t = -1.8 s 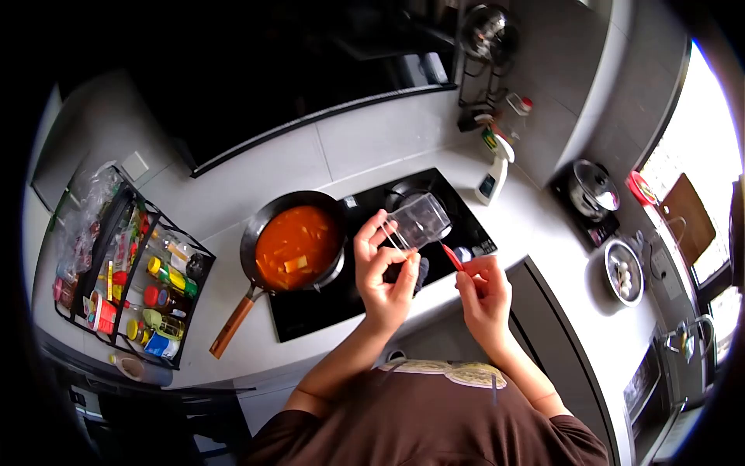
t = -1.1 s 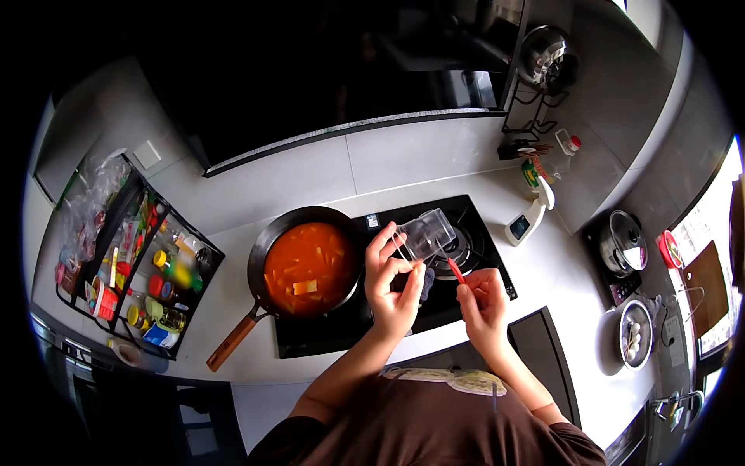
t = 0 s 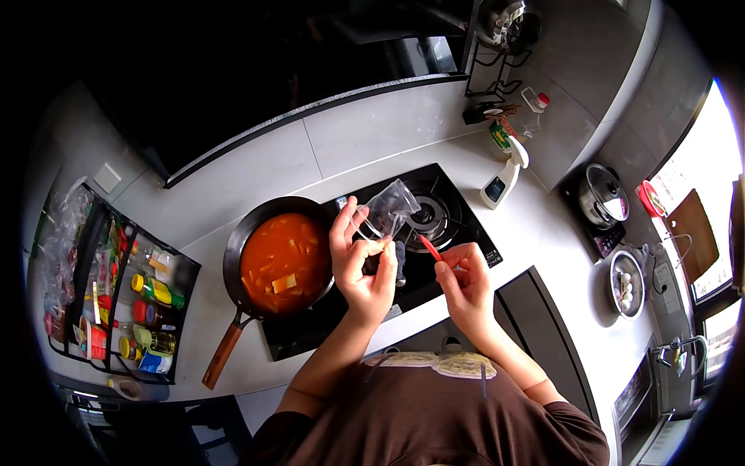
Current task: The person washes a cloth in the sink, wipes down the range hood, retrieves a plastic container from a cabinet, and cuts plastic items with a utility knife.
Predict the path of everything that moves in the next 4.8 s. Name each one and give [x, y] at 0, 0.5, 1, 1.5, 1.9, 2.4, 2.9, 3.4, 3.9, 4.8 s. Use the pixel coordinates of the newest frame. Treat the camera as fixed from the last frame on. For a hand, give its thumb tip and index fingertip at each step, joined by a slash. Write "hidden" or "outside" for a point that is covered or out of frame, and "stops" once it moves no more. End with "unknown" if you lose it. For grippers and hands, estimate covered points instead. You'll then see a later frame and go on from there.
clear plastic cup: [390, 209] [413, 220] [421, 223] [436, 229] [436, 234] [438, 240] [452, 263] [481, 288] [565, 241] [592, 192]
red utility knife: [430, 247] [439, 248] [450, 260] [459, 256] [460, 260] [469, 263] [480, 265] [515, 272] [579, 231] [604, 194]
dark gray and green cloth: [398, 263] [410, 274] [423, 277] [439, 290] [435, 296] [426, 304] [409, 316] [429, 313] [533, 253] [585, 211]
left hand: [391, 242]/[385, 248] [409, 257]/[403, 261] [414, 255]/[410, 264] [423, 260]/[425, 267] [416, 260]/[419, 271] [407, 258]/[415, 273] [412, 263]/[416, 286] [454, 271]/[450, 290] [545, 226]/[543, 236] [585, 199]/[585, 195]
right hand: [439, 265]/[445, 260] [446, 267]/[452, 262] [455, 276]/[462, 271] [463, 273]/[472, 270] [465, 275]/[474, 272] [474, 275]/[482, 272] [487, 275]/[495, 269] [524, 276]/[531, 269] [583, 237]/[589, 229] [604, 203]/[596, 198]

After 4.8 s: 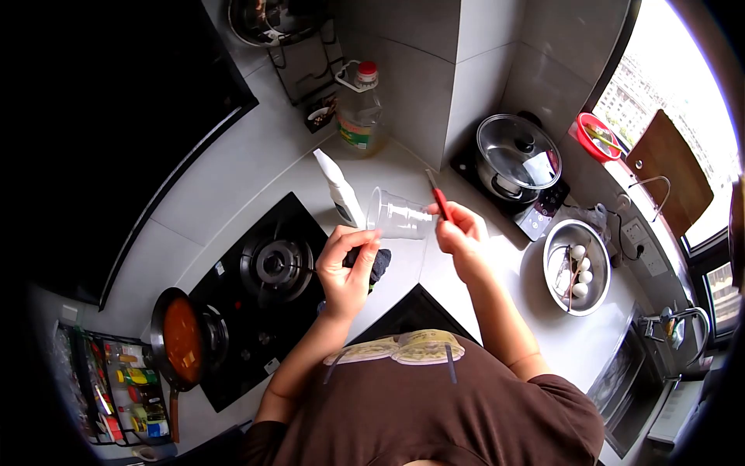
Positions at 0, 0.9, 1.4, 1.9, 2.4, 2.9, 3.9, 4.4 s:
clear plastic cup: [402, 216] [370, 203] [380, 205] [409, 203] [435, 212] [444, 208] [444, 224] [440, 226]
red utility knife: [441, 203] [418, 232] [423, 237] [436, 229] [452, 229] [455, 227] [455, 244] [450, 241]
dark gray and green cloth: [375, 263] [380, 266] [389, 269] [412, 256] [436, 254] [448, 253] [438, 260] [435, 264]
left hand: [377, 241]/[373, 235] [371, 232]/[367, 245] [382, 240]/[377, 247] [407, 232]/[403, 235] [431, 230]/[430, 234] [441, 227]/[442, 232] [430, 231]/[432, 235] [428, 235]/[429, 239]
right hand: [438, 223]/[429, 213] [434, 244]/[425, 242] [437, 247]/[425, 246] [448, 238]/[439, 238] [459, 238]/[454, 239] [462, 236]/[455, 236] [462, 250]/[454, 252] [457, 248]/[449, 251]

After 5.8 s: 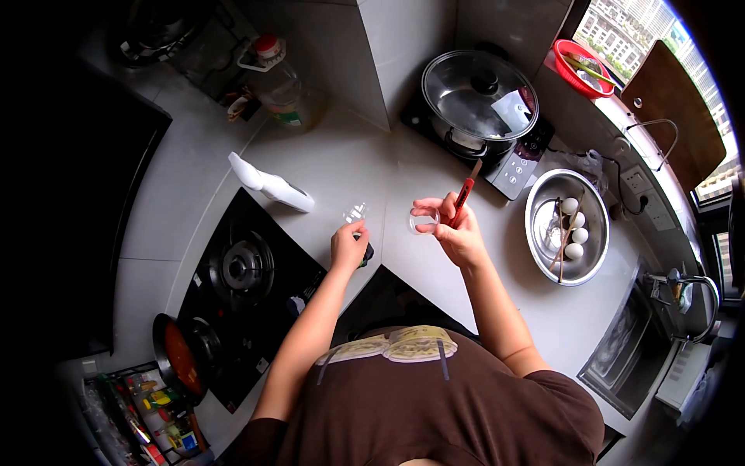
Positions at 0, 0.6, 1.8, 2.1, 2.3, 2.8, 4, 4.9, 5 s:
clear plastic cup: [424, 220] [349, 233] [120, 287] [119, 288] [118, 291] [109, 282] hidden hidden hidden
red utility knife: [464, 192] [397, 203] [114, 260] [112, 263] [110, 268] [100, 264] [94, 271] [99, 277] [99, 277]
dark gray and green cloth: [365, 253] [337, 275] [136, 270] [127, 274] [124, 276] [122, 283] [130, 285] stops
long black grease tray: hidden hidden [106, 277] [102, 287] [100, 293] [100, 303] stops
white absorbent liner strip with blue backing: hidden hidden [117, 256] [113, 265] [110, 272] [109, 281] [112, 286] stops
left hand: [364, 231]/[361, 223] [349, 261]/[332, 227] [121, 272]/[125, 267] [113, 277]/[116, 272] [109, 275]/[114, 276] [110, 285]/[113, 281] [116, 285]/[118, 281] [115, 285]/[116, 277] [116, 283]/[117, 275]
right hand: [435, 227]/[449, 215] [358, 254]/[381, 224] [126, 294]/[119, 276] [124, 294]/[117, 277] [122, 296]/[115, 281] [111, 289]/[105, 275] stops

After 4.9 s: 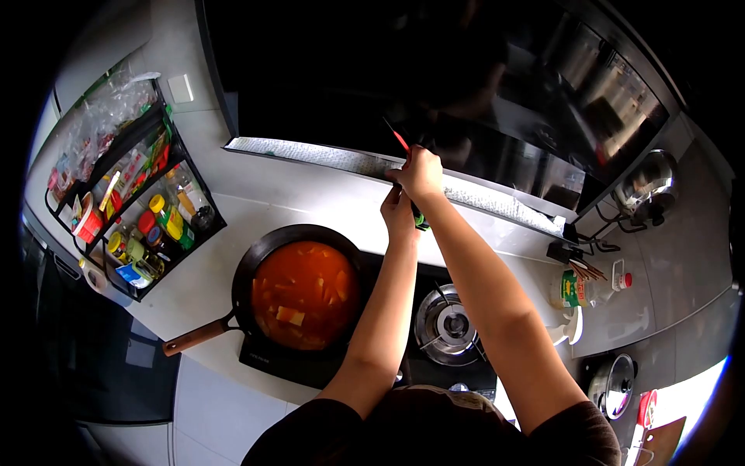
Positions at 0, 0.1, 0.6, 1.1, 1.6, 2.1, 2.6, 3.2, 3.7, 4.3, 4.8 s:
clear plastic cup: hidden hidden hidden hidden hidden hidden [416, 155] hidden hidden [551, 201] [587, 246]
red utility knife: [400, 140] [400, 139] [409, 140] [563, 245] [478, 196] [386, 164] [421, 149] [541, 251] [543, 248] [561, 220] [595, 273]
dark gray and green cloth: [419, 217] [420, 216] [422, 212] [421, 204] [424, 210] [418, 221] [421, 214] [418, 217] [419, 219] [429, 210] [449, 254]
long black grease tray: [393, 175] [394, 173] [400, 171] [411, 177] [408, 178] [401, 183] [405, 180] [403, 185] [404, 184] [411, 175] [421, 201]
white absorbent liner strip with blue backing: [384, 167] [385, 166] [393, 166] [413, 173] [409, 173] [395, 176] [404, 174] [404, 179] [405, 181] [409, 170] [420, 196]
left hand: [408, 182]/[410, 176] [409, 182]/[410, 175] [407, 179]/[409, 173] [410, 175]/[413, 180] [410, 179]/[411, 184] [403, 187]/[408, 188] [407, 182]/[409, 193] [408, 188]/[396, 182] [407, 190]/[401, 188] [412, 179]/[403, 175] [433, 215]/[417, 205]
right hand: [390, 175]/[408, 164] [390, 174]/[409, 162] [395, 169]/[417, 162] [551, 236]/[547, 231] [467, 201]/[468, 193] [394, 176]/[393, 169] [425, 167]/[427, 160] [526, 251]/[524, 254] [536, 241]/[535, 239] [548, 217]/[548, 216] [581, 266]/[583, 263]

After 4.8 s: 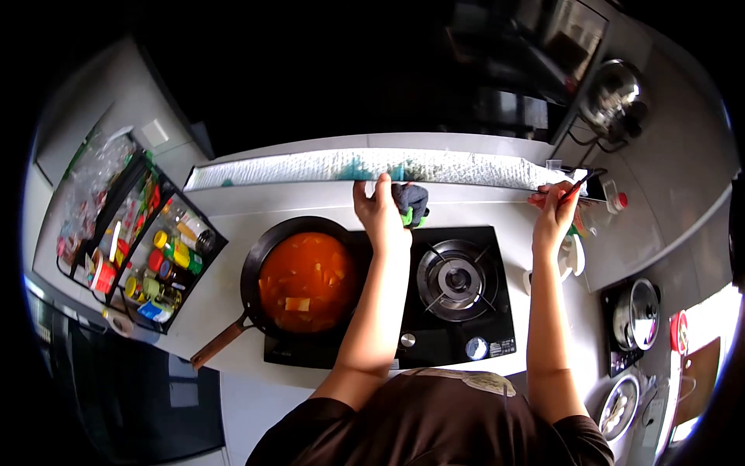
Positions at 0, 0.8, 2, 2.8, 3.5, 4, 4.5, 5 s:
clear plastic cup: [554, 168] hidden hidden hidden [580, 452] stops
red utility knife: [570, 192] [625, 448] outside outside [582, 458] outside outside outside
dark gray and green cloth: [411, 205] [564, 436] [564, 452] [548, 455] [554, 412] [557, 394] [567, 411] [566, 424]
long black grease tray: [390, 169] [549, 353] [561, 427] [547, 430] stops
white absorbent liner strip with blue backing: [388, 164] [558, 360] [568, 430] [557, 430] [557, 430] [557, 430] [557, 430] [550, 431]
left hand: [384, 174]/[371, 170] [577, 418]/[577, 398] [576, 442]/[573, 448] [564, 447]/[560, 448] [570, 399]/[567, 398] [572, 381]/[570, 380] [583, 402]/[581, 401] [583, 416]/[581, 415]
right hand: [554, 188]/[555, 186] [622, 442]/[624, 438] outside outside [578, 463]/[585, 457] outside outside outside

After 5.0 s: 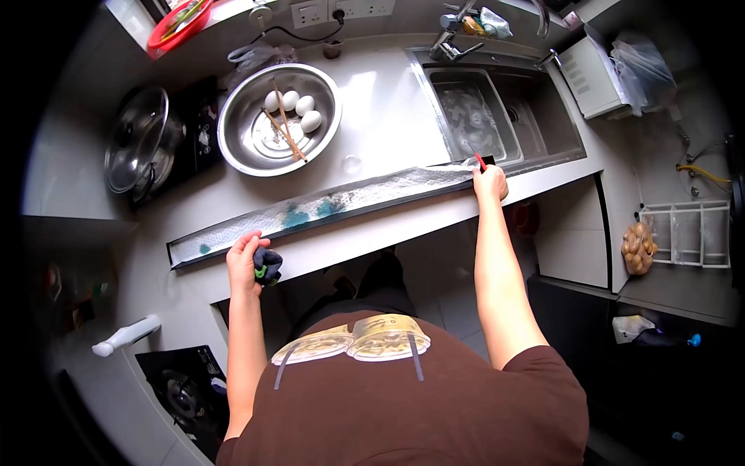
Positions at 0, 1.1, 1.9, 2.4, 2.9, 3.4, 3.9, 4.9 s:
red utility knife: [481, 163] [539, 110] [547, 101] [567, 109] [255, 177] [192, 241] [344, 163] [341, 189]
dark gray and green cloth: [268, 267] [257, 275] [249, 279] [248, 279] [242, 284] [234, 327] [228, 301] [270, 286]
white absorbent liner strip with blue backing: [324, 206] [330, 195] [334, 179] [375, 190] [329, 202] [300, 202] [286, 215] [316, 206]
left hand: [255, 236]/[258, 231] [242, 247]/[245, 242] [238, 253]/[239, 251] [235, 258]/[235, 255] [231, 259]/[233, 257] [220, 306]/[221, 303] [213, 280]/[205, 267] [267, 262]/[274, 230]
right hand: [476, 171]/[484, 171] [520, 119]/[523, 118] [532, 110]/[535, 103] [554, 116]/[555, 113] [259, 188]/[253, 177] [195, 250]/[197, 242] [333, 176]/[337, 176] [326, 204]/[331, 200]

